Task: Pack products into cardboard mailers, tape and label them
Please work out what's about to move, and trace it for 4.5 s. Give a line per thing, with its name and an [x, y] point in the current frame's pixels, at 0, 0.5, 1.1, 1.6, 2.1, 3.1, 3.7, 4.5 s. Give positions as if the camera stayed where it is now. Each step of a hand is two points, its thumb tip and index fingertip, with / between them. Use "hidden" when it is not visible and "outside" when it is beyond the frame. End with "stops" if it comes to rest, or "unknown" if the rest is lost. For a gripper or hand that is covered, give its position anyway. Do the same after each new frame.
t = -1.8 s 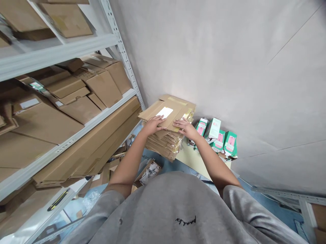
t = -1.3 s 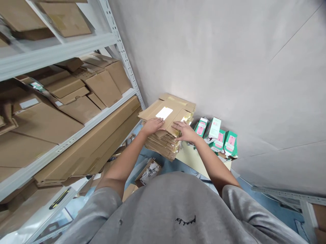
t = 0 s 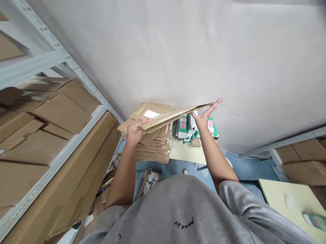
brown cardboard mailer box: [171, 117] [230, 130] outside outside outside outside outside outside
left hand: [147, 125]/[152, 122] [202, 125]/[198, 120] [306, 193]/[294, 179] [322, 221]/outside outside outside outside outside
right hand: [190, 109]/[218, 97] [269, 139]/[291, 135] outside outside outside outside outside outside

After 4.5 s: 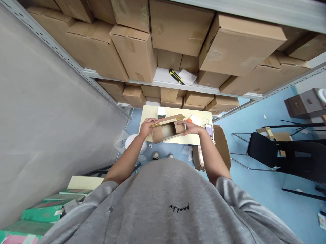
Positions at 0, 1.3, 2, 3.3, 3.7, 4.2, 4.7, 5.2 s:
brown cardboard mailer box: [168, 128] [169, 126] [173, 123] [169, 125] [164, 128] stops
blue and orange tape dispenser: [189, 122] [189, 122] [190, 125] [184, 119] [174, 121] stops
left hand: [156, 125]/[159, 122] [164, 139]/[162, 122] [163, 129]/[164, 122] [162, 129]/[164, 128] [164, 124]/[163, 123] [161, 120]/[161, 117] [160, 119]/[160, 114] [161, 117]/[162, 115]
right hand: [182, 136]/[179, 126] [180, 124]/[180, 124] [188, 127]/[193, 124] [189, 114]/[187, 117] [177, 113]/[174, 119] [175, 113]/[174, 120] [174, 115]/[175, 122] [174, 117]/[173, 120]

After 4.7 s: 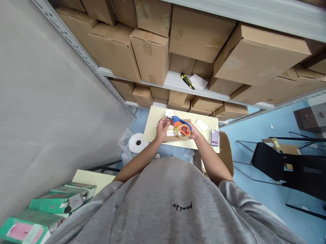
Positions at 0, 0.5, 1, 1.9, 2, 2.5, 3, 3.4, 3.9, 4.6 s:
right hand: [183, 119]/[183, 126] [183, 121]/[181, 124] [180, 130]/[182, 125] [180, 130]/[182, 125] [179, 131]/[182, 125] [180, 131]/[182, 124] [180, 132]/[181, 123] [183, 131]/[182, 121] stops

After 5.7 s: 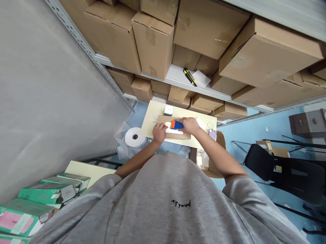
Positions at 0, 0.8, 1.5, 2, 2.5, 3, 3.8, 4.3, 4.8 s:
brown cardboard mailer box: [174, 127] [175, 129] [180, 129] [181, 128] [182, 128] stops
blue and orange tape dispenser: [178, 125] [184, 126] [192, 129] [196, 131] [200, 133] [201, 134] [199, 133] [195, 136] [196, 137]
left hand: [164, 130]/[168, 129] [164, 129]/[169, 130] [181, 130]/[182, 121] [180, 130]/[183, 122] [179, 130]/[182, 121] [185, 136]/[194, 129] [186, 142]/[195, 129] stops
right hand: [178, 130]/[176, 120] [184, 131]/[183, 121] [192, 134]/[192, 123] [196, 136]/[196, 125] [202, 138]/[201, 127] [203, 138]/[201, 127] [203, 137]/[199, 131] [197, 139]/[194, 132] [198, 141]/[197, 134]

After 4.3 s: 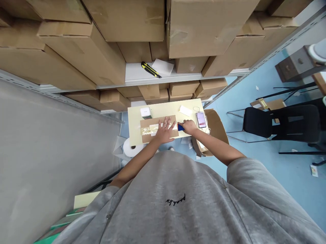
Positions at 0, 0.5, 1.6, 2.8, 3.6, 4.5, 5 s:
blue and orange tape dispenser: [181, 127] [182, 127] [189, 119] [166, 122] [185, 111] [178, 119] [178, 123]
left hand: [174, 140]/[176, 122] [172, 138]/[178, 120] [155, 144]/[148, 129] [145, 133]/[143, 129] [154, 137]/[140, 128] [158, 135]/[141, 129] [152, 134]/[144, 129]
right hand: [183, 130]/[179, 123] [185, 131]/[183, 124] [188, 119]/[190, 119] [163, 129]/[167, 122] [180, 117]/[188, 111] [178, 126]/[181, 116] [176, 119]/[176, 117]

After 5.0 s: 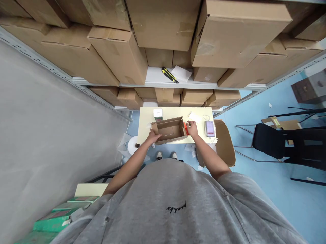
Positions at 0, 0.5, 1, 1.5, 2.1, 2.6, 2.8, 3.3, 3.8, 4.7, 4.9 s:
brown cardboard mailer box: [169, 130] [168, 130] [168, 132] [164, 132] [163, 135] [163, 131] [161, 135] [161, 135] [161, 135] hidden hidden
left hand: [162, 135]/[153, 129] [149, 133]/[148, 132] [156, 137]/[154, 133] [151, 139]/[151, 135] [158, 150]/[150, 132] [157, 143]/[147, 133] [148, 144]/[143, 139] [143, 200]/[136, 199] outside [164, 233]/[164, 242] [165, 223]/[164, 235]
right hand: [186, 124]/[186, 122] [189, 129]/[189, 123] [180, 134]/[183, 125] [177, 133]/[178, 124] [170, 147]/[178, 126] [172, 136]/[176, 125] [165, 142]/[161, 135] [146, 186]/[138, 187] outside [161, 232]/[159, 240] [163, 224]/[161, 236]

